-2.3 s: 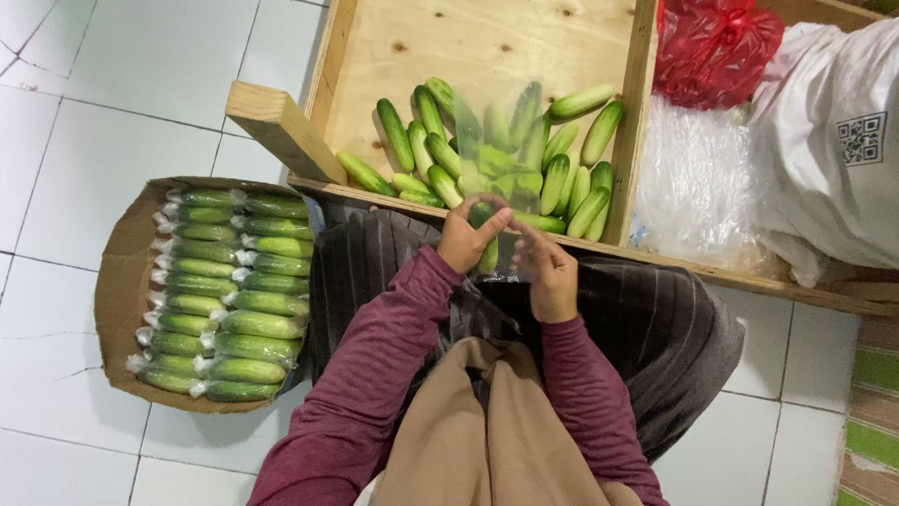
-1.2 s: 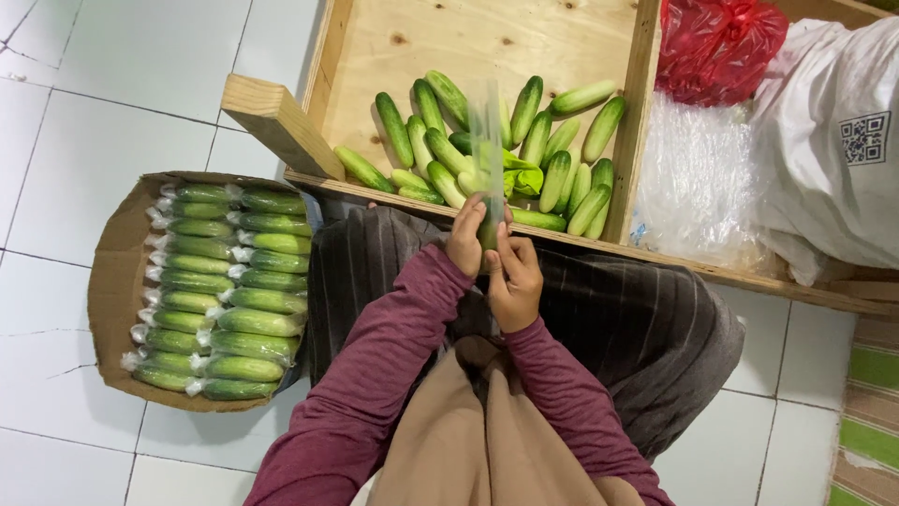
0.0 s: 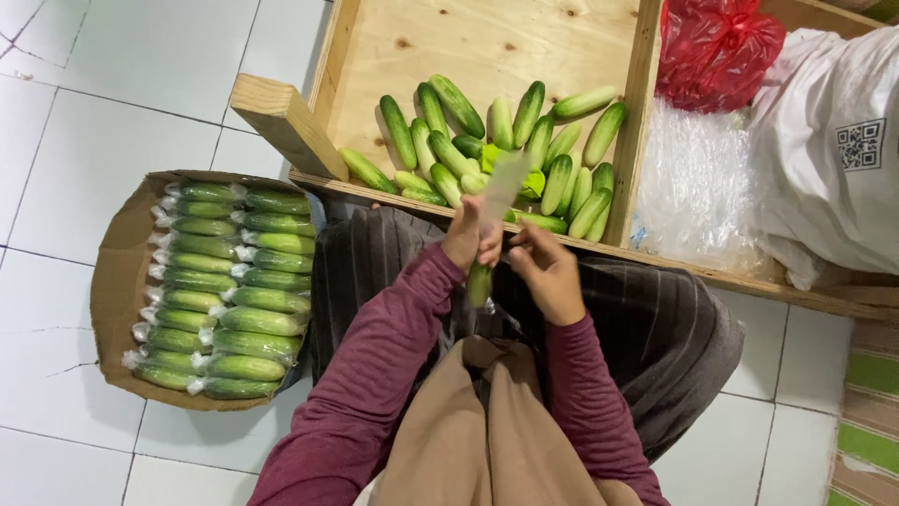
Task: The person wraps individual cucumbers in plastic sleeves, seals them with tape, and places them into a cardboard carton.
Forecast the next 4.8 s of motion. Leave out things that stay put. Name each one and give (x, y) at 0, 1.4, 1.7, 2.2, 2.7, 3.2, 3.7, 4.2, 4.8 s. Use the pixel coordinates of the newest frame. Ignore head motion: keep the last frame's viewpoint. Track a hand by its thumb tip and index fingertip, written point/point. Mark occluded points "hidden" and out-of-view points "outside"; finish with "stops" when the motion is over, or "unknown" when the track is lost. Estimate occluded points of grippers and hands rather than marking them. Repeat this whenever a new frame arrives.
cucumber in clear plastic sleeve: (480, 274) (478, 287) (518, 260) (543, 264) (507, 231) (512, 252) (526, 262) (521, 268) (510, 265)
left hand: (462, 197)/(513, 201) (535, 270)/(523, 283) (539, 258)/(538, 259) (520, 204)/(526, 202) (508, 218)/(499, 217) (519, 224)/(515, 223) (533, 244)/(528, 233) (529, 250)/(525, 241) (525, 240)/(519, 232)
right hand: (513, 251)/(520, 219) (593, 255)/(587, 242) (605, 243)/(611, 229) (518, 235)/(528, 227) (502, 246)/(496, 241) (522, 232)/(517, 233) (538, 232)/(540, 228) (530, 238)/(529, 220) (527, 236)/(527, 229)

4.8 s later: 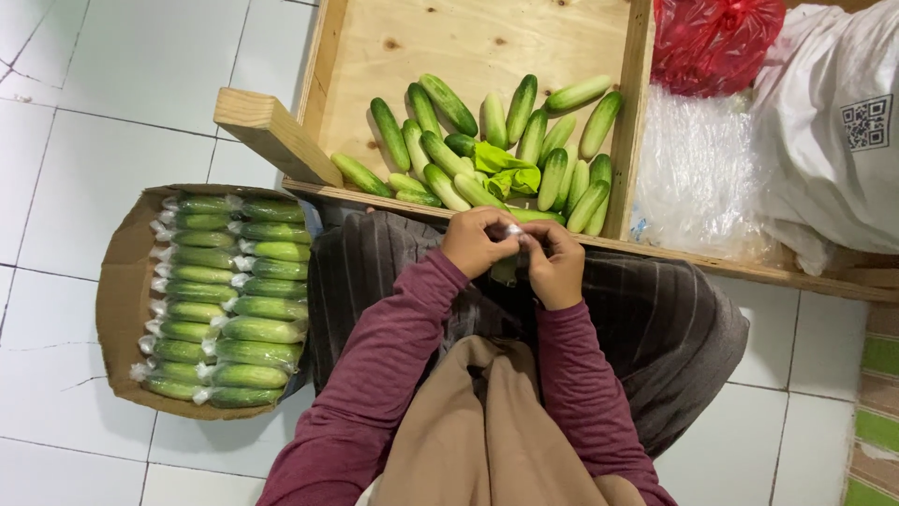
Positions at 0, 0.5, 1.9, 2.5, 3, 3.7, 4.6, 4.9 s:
cucumber in clear plastic sleeve: (506, 264) (506, 259) (520, 240) (377, 259) (275, 325) (281, 351) (258, 374) (262, 373)
left hand: (521, 239)/(514, 230) (515, 217)/(519, 210) (515, 214)/(495, 174) (328, 269)/(300, 242) (286, 336)/(269, 330) (213, 374)/(212, 368) (180, 391)/(151, 383) (189, 383)/(155, 385)
right hand: (523, 234)/(521, 228) (535, 225)/(531, 215) (552, 228)/(530, 222) (365, 317)/(373, 276) (256, 335)/(261, 313) (243, 327)/(257, 325) (192, 377)/(197, 370) (191, 378)/(199, 365)

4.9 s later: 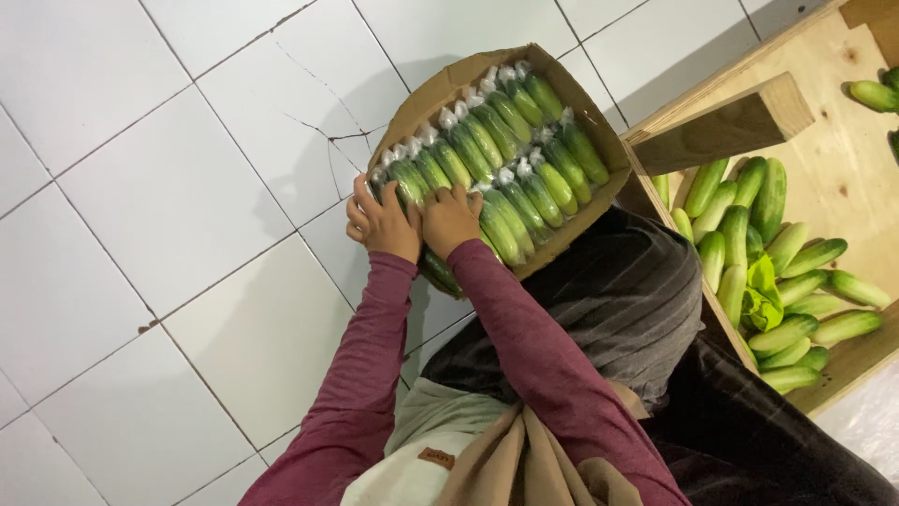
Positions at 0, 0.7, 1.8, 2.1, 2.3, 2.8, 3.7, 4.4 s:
cucumber in clear plastic sleeve: (447, 250) (466, 246) stops
lime green cloth: (761, 294) (761, 294) (772, 307) (797, 341) (809, 366) outside (869, 386) outside
small green cucumber: hidden hidden hidden hidden (776, 318) (776, 318) (766, 330) (816, 352)
left hand: (407, 210)/(393, 189) (645, 247)/(648, 211) (741, 309)/(769, 299) (763, 335)/(772, 333) (804, 361)/(799, 356) (768, 264)/(764, 256) (745, 326)/(740, 313) (810, 351)/(819, 349)
right hand: (422, 211)/(429, 204) (705, 299)/(715, 270) (740, 349)/(743, 345) (761, 348)/(813, 353) (781, 357)/(793, 347) (897, 416)/outside (850, 392)/(871, 401) (857, 397)/outside

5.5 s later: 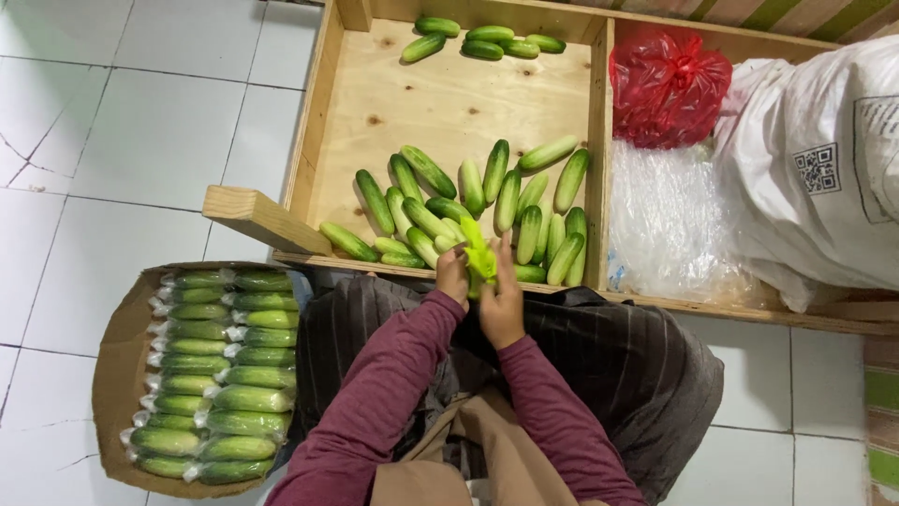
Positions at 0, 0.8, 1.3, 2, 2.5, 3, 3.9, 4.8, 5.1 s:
lime green cloth: (478, 253) (478, 256) (495, 251) (485, 255) (500, 254) (511, 252) (477, 265) (488, 254) (479, 252)
small green cucumber: (473, 278) (475, 287) (491, 282) (476, 288) (493, 280) (494, 284) (468, 279) (478, 279) (468, 277)
left hand: (472, 251)/(474, 240) (468, 234)/(472, 233) (482, 251)/(491, 249) (471, 242)/(478, 239) (488, 253)/(495, 255) (497, 252)/(501, 257) (464, 239)/(470, 242) (473, 247)/(483, 243) (459, 245)/(467, 239)
right hand: (489, 283)/(494, 237) (481, 277)/(484, 255) (508, 259)/(505, 247) (478, 275)/(489, 256) (503, 263)/(508, 248) (518, 257)/(520, 246) (481, 278)/(483, 264) (494, 261)/(494, 247) (481, 263)/(482, 247)

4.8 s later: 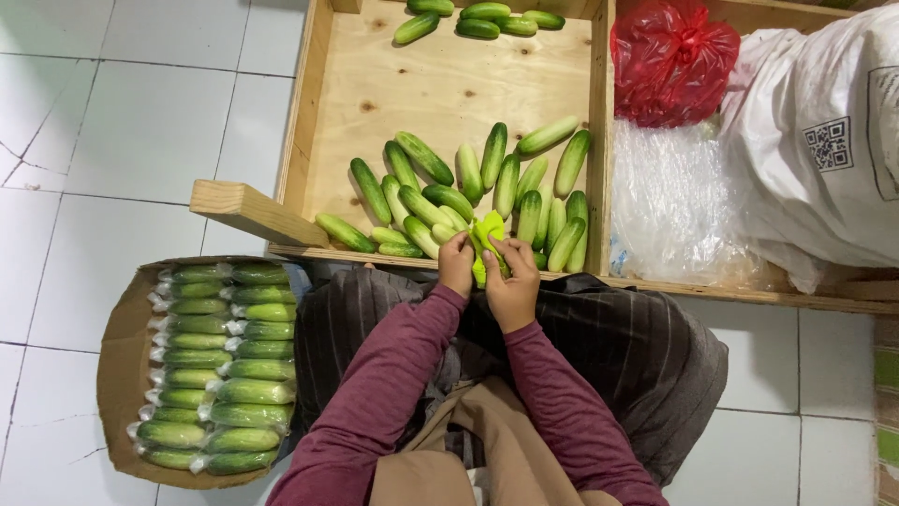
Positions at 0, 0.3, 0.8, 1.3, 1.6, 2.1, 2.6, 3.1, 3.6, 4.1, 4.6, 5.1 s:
lime green cloth: (486, 242) (476, 240) (476, 247) (481, 239) (472, 243) (487, 227) (499, 221) stops
small green cucumber: (476, 267) (467, 265) (465, 266) (465, 262) (452, 267) (469, 255) (524, 273) hidden hidden hidden hidden (624, 293)
clear plastic sleeve: hidden hidden hidden hidden hidden hidden hidden hidden hidden hidden (677, 234) (663, 202)
left hand: (472, 234)/(481, 230) (457, 233)/(465, 226) (458, 237)/(462, 227) (462, 239)/(466, 232) (453, 236)/(457, 227) (459, 233)/(466, 229) (523, 258)/(522, 258) (623, 261)/(617, 265) (707, 252)/(710, 239) (644, 260)/(655, 255) (675, 255)/(682, 255) (639, 243)/(655, 239)
right hand: (490, 249)/(490, 235) (477, 251)/(478, 235) (476, 263)/(477, 246) (486, 248)/(487, 234) (481, 258)/(482, 245) (497, 240)/(503, 225) (536, 295)/(548, 258) (601, 361)/(598, 317) (601, 321)/(609, 341) (599, 319)/(606, 334) (590, 322)/(601, 336) (626, 292)/(628, 264)

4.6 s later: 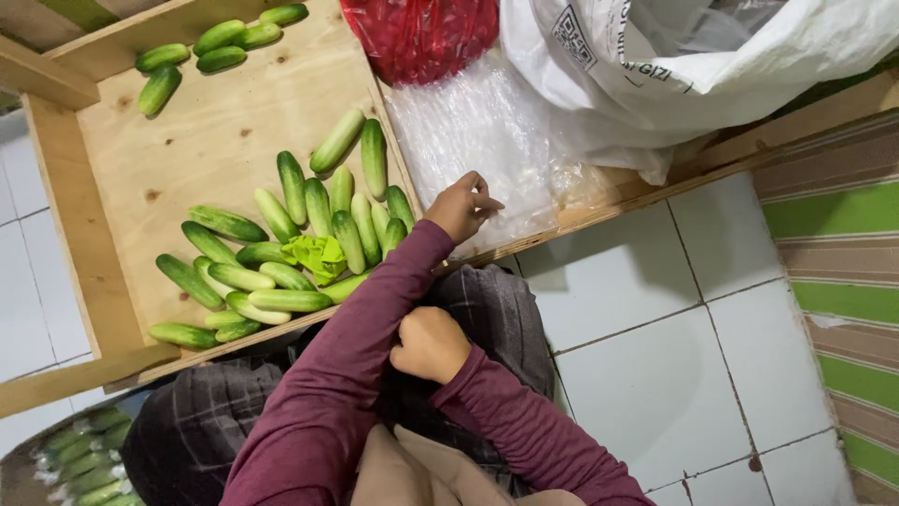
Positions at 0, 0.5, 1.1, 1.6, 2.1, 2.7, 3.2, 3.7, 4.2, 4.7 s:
small green cucumber: hidden (394, 311) (318, 290) (315, 277) (286, 295) (235, 327) (233, 349) (232, 362) (219, 382) (295, 334)
clear plastic sleeve: (485, 190) (378, 204) (296, 339) (271, 308) (239, 333) (252, 341) (261, 347) (233, 372) (233, 375) (272, 340)
left hand: (492, 211)/(499, 209) (383, 253)/(389, 247) (282, 384)/(293, 377) (253, 363)/(251, 348) (245, 322)/(237, 309) (262, 337)/(250, 335) (268, 345)/(258, 345) (291, 355)/(269, 331) (258, 355)/(253, 347) (304, 341)/(296, 318)
right hand: (400, 339)/(416, 348) (388, 313)/(391, 276) (282, 293)/(299, 281) (291, 274)/(290, 272) (260, 335)/(246, 337) (247, 343)/(239, 312) (240, 351)/(247, 328) (197, 380)/(187, 359) (213, 367)/(201, 368) (219, 356)/(223, 322)

